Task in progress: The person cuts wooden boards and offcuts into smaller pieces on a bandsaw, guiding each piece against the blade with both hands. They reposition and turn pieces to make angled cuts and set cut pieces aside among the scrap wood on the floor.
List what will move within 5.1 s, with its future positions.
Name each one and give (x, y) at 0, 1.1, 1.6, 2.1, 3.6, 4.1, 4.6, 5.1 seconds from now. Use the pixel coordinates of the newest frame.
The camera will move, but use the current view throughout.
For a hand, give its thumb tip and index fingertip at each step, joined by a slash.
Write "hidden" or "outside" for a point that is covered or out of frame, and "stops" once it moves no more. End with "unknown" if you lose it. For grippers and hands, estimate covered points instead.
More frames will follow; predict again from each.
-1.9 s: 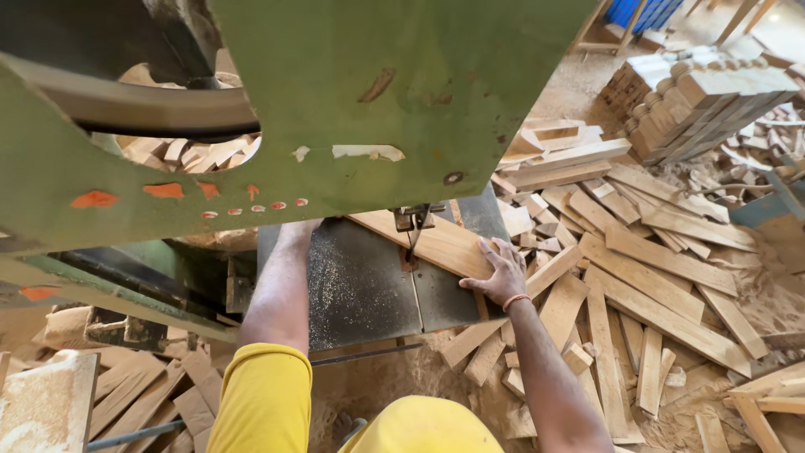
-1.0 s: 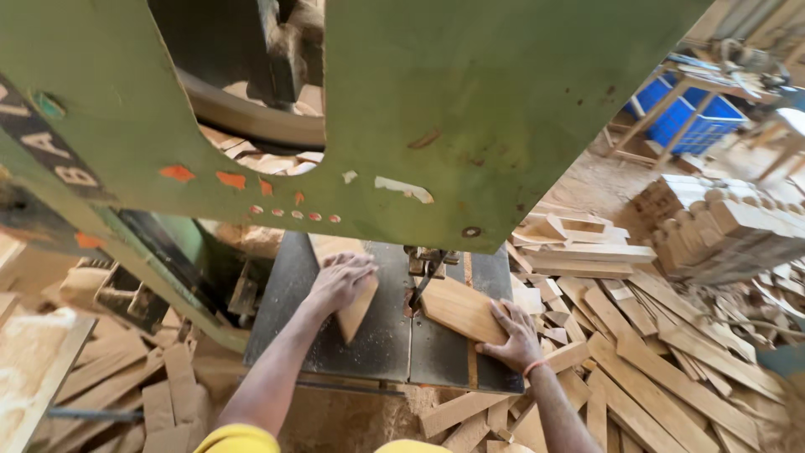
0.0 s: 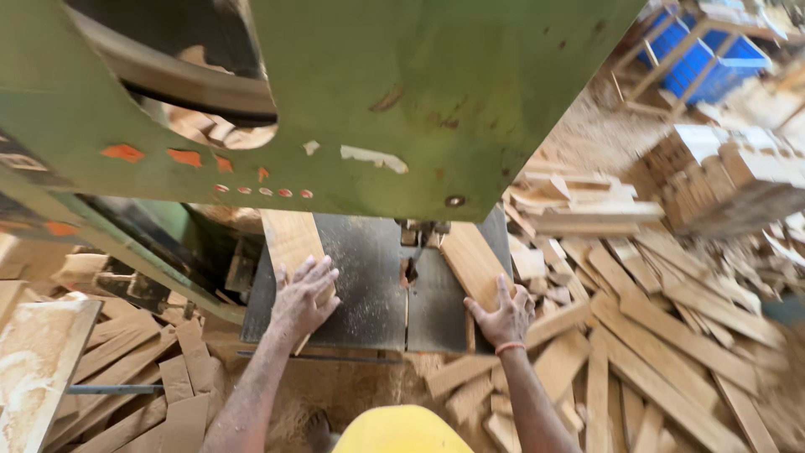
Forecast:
long wooden board with angled end: (296, 255) (302, 281) stops
short wooden board piece: (478, 267) (431, 353) (426, 358) (425, 328) (428, 312) (426, 323) (428, 316) (426, 313)
left hand: (336, 303)/(335, 273) (405, 337)/(397, 317) (401, 340)/(394, 322) (406, 318)/(400, 303) (406, 300)/(401, 289) (405, 311)/(402, 300) (406, 307)/(401, 295) (403, 308)/(401, 294)
right hand: (465, 302)/(500, 275) (418, 421)/(471, 375) (444, 401)/(457, 378) (438, 360)/(452, 340) (393, 380)/(439, 339) (395, 393)/(437, 350) (397, 386)/(438, 345) (404, 382)/(436, 338)

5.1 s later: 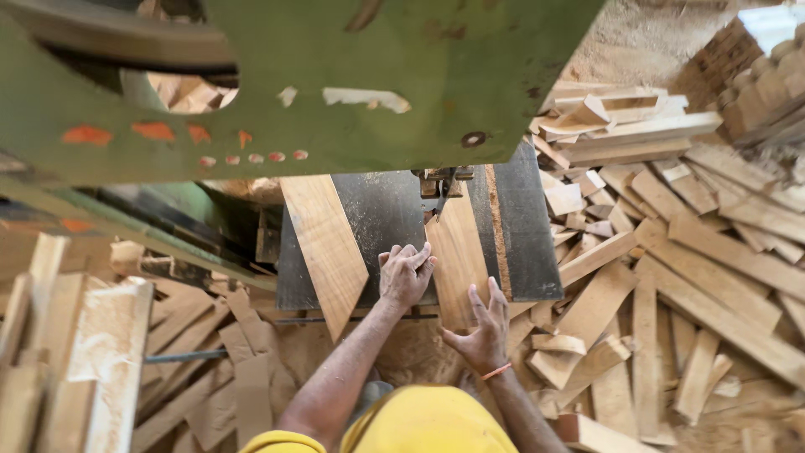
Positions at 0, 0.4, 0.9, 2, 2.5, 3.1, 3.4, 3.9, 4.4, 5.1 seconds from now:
short wooden board piece: (458, 262) (456, 264) (454, 263) (457, 258) (455, 252) (462, 252) (462, 241) (458, 239) (454, 236) (453, 227)
left hand: (434, 259)/(430, 245) (430, 261)/(425, 248) (430, 257)/(424, 244) (434, 260)/(428, 247) (435, 254)/(428, 242) (440, 250)/(432, 239) (448, 268)/(437, 255) (450, 287)/(444, 267) (447, 281)/(439, 261) (441, 269)/(437, 251)
right hand: (443, 331)/(471, 285) (436, 334)/(470, 290) (433, 330)/(466, 287) (438, 321)/(469, 276) (441, 315)/(470, 269) (447, 309)/(472, 267) (448, 298)/(473, 257) (451, 297)/(472, 253) (451, 292)/(468, 246) (449, 283)/(464, 234)

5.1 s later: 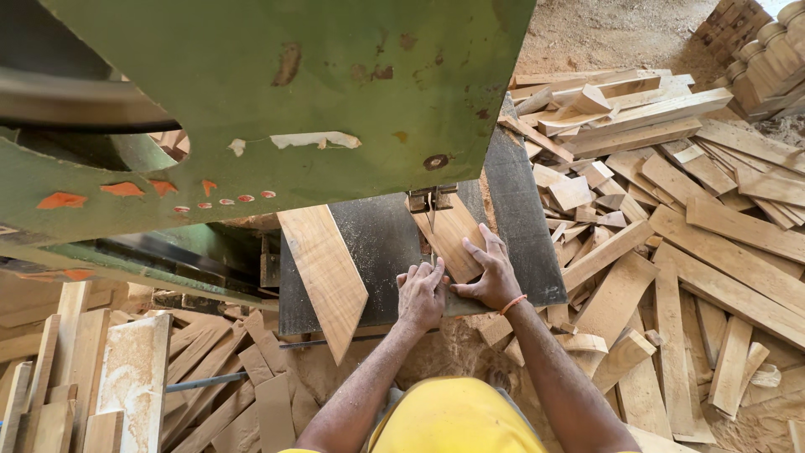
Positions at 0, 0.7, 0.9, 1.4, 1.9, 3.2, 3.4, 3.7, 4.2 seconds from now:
short wooden board piece: (453, 234) (454, 230) (455, 223) (458, 222) (458, 216) (460, 204) (460, 204) (461, 207) (456, 203)
left hand: (444, 278)/(439, 259) (437, 287)/(434, 270) (438, 284)/(437, 270) (440, 283)/(438, 272) (439, 282)/(436, 266) (439, 283)/(437, 269) (439, 283)/(437, 269) (441, 282)/(439, 271) (431, 288)/(429, 277)
right hand: (454, 291)/(464, 240) (451, 284)/(467, 237) (451, 278)/(469, 233) (447, 272)/(468, 225) (440, 265)/(466, 220) (426, 247)/(468, 211) (429, 246)/(470, 207) (460, 241)/(466, 212) (452, 222)/(464, 196)

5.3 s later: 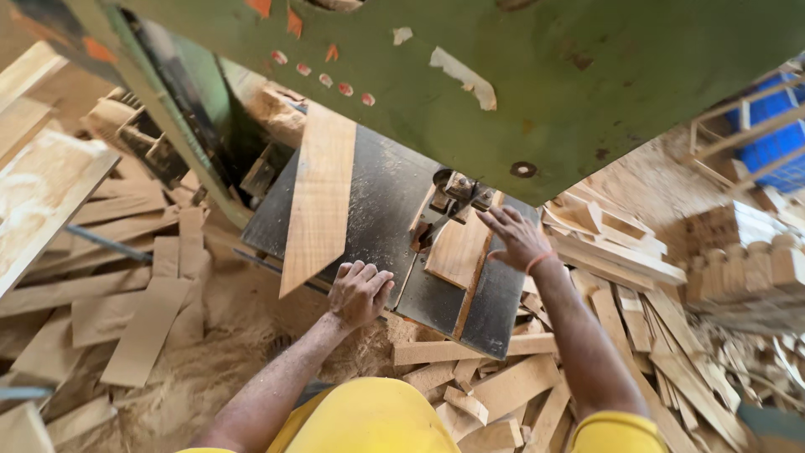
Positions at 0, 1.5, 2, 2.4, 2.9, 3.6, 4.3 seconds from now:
short wooden board piece: (463, 245) (456, 233) (455, 231) (459, 232) (462, 222) (474, 207) (466, 231)
left hand: (392, 280)/(389, 275) (388, 277)/(383, 269) (388, 275)/(383, 267) (388, 276)/(382, 268) (391, 271)/(385, 264) (396, 266)/(389, 256) (390, 273)/(384, 266)
right hand: (485, 260)/(478, 208) (474, 240)/(486, 212) (476, 241)/(475, 203) (478, 249)/(475, 204) (478, 238)/(484, 198) (480, 231)/(479, 179) (469, 253)/(471, 196)

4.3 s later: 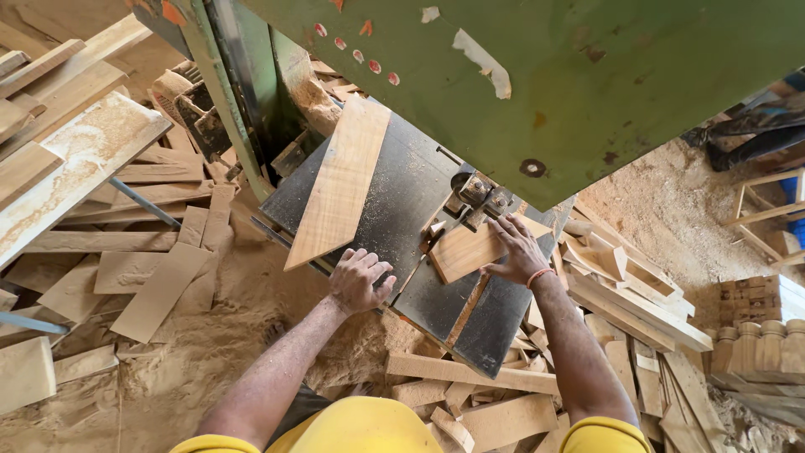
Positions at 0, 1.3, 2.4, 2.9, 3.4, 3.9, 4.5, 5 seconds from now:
short wooden board piece: (478, 248) (477, 267) (493, 245) (479, 271) (474, 269) (468, 272) (466, 272) (488, 253)
right hand: (477, 271)/(489, 214) (463, 287)/(500, 241) (477, 252)/(519, 224) (471, 292)/(503, 255) (464, 288)/(501, 260) (457, 290)/(501, 269) (451, 288)/(501, 276) (470, 256)/(517, 260)

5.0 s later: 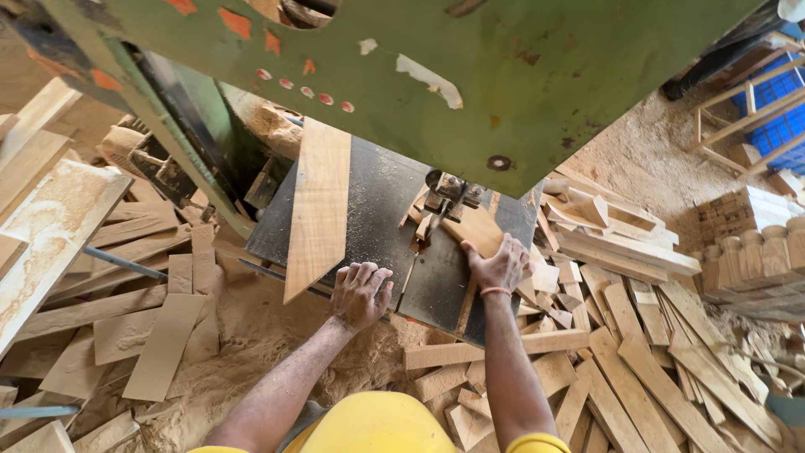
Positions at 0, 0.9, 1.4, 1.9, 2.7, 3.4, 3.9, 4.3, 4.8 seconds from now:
short wooden board piece: (477, 232) (464, 261) (459, 266) (457, 269) (467, 274) (454, 280) (448, 282) (444, 283) (440, 282)
left hand: (391, 280)/(389, 271) (389, 283)/(387, 272) (390, 286)/(388, 274) (391, 288)/(389, 275) (393, 286)/(389, 277) (395, 298)/(387, 293) stops
right hand: (460, 239)/(506, 232) (473, 302)/(493, 258) (464, 308)/(493, 267) (451, 308)/(489, 275) (467, 324)/(500, 286) (456, 331)/(486, 298) (440, 331)/(476, 307) (430, 332)/(468, 309) (419, 328)/(461, 311)

